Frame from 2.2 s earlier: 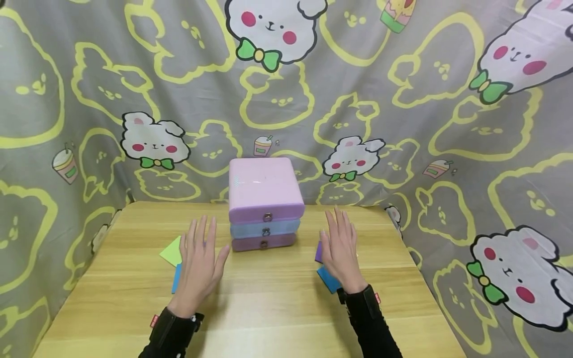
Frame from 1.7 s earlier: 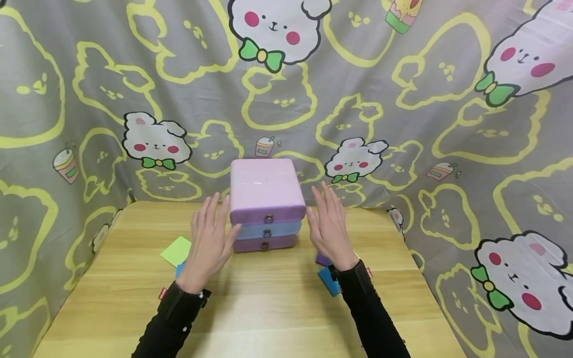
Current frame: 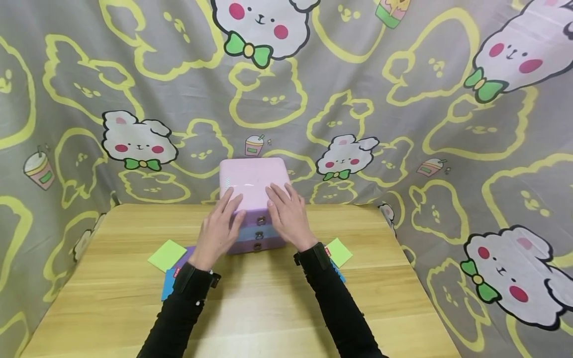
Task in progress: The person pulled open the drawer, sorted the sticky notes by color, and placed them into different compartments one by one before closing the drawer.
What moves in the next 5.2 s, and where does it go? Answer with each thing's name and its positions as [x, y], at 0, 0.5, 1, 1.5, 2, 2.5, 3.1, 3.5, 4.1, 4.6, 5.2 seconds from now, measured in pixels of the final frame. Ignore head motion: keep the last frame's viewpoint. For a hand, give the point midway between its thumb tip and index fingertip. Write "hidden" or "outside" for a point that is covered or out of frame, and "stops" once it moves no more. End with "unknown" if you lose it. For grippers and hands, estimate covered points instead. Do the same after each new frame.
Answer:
left hand: [241, 205] [241, 206] [244, 208] [246, 212] [248, 213] [251, 213] [246, 200] [248, 193] unknown
right hand: [268, 195] [269, 195] [271, 196] [272, 196] [273, 193] [275, 190] [275, 190] [275, 189] [279, 196] [277, 227] [270, 233]

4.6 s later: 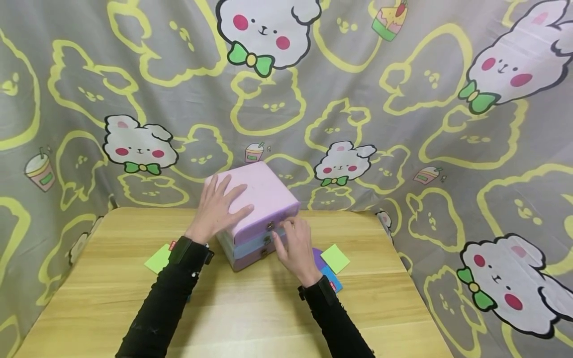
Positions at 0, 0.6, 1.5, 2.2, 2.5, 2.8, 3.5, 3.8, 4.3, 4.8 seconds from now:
purple drawer with metal knob: [268, 224] [267, 224] [270, 228] [271, 232] [272, 233] [273, 235] [274, 238] stops
right hand: [276, 232] [269, 238] [273, 244] [276, 252] [278, 255] [279, 257] [284, 262] [287, 266] stops

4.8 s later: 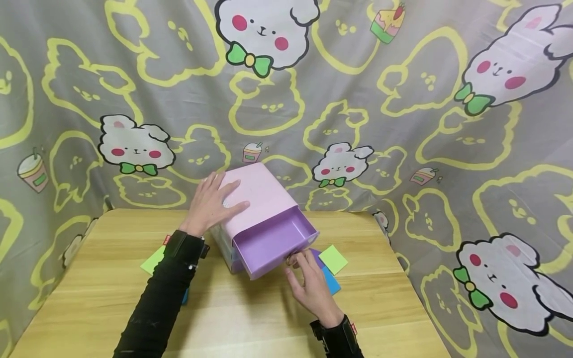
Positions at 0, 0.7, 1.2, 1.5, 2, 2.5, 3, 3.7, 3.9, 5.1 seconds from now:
lime green sticky note pad: [333, 259] [333, 259] [333, 259] [333, 259] [333, 259] [331, 258] [330, 258] [330, 257] [330, 258] [340, 247]
right hand: [288, 271] [304, 259] [334, 246] [342, 245] [345, 248] [339, 256] [335, 264] [335, 263] [335, 265] [352, 246]

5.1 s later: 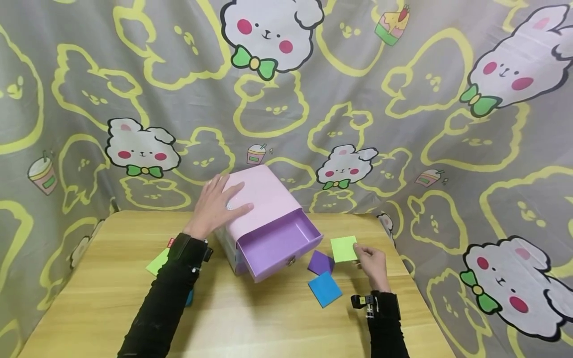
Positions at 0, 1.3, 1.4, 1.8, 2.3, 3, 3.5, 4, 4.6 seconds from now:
lime green sticky note pad: [345, 249] [336, 212] [332, 210] [312, 213] [298, 222] [287, 234] [285, 237] stops
right hand: [356, 248] [349, 211] [345, 209] [324, 210] [306, 217] [295, 227] [292, 232] stops

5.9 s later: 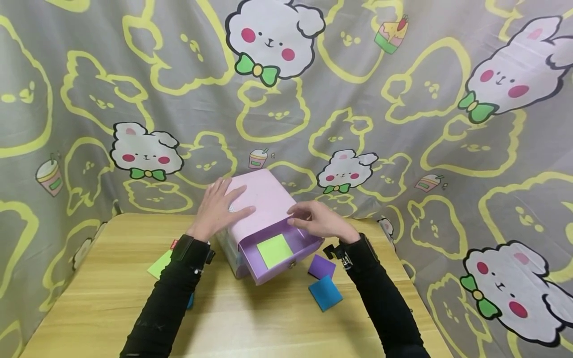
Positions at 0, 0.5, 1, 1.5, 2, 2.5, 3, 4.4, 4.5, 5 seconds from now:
lime green sticky note pad: [159, 265] [159, 265] [159, 265] [159, 265] [159, 265] [159, 265] [159, 265] [159, 265] [159, 265] [178, 260]
right hand: [288, 221] [286, 207] [278, 207] [278, 205] stops

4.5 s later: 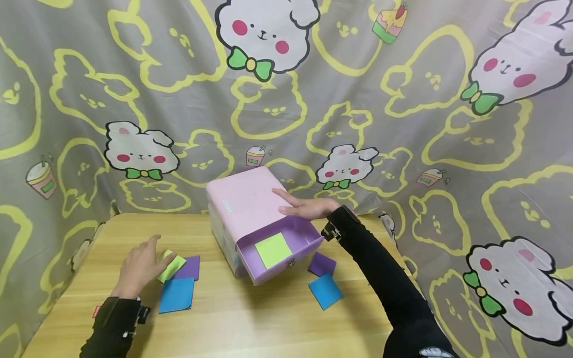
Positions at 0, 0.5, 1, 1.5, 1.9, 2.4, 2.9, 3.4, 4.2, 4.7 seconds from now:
lime green sticky note pad: [170, 266] [171, 262] [169, 262] [171, 261] [170, 261] [170, 261] [173, 263] [167, 258] [153, 247] [148, 239]
left hand: [163, 249] [166, 264] [166, 263] [166, 263] [165, 264] [160, 259] [161, 258] [156, 255] [137, 244] [129, 239]

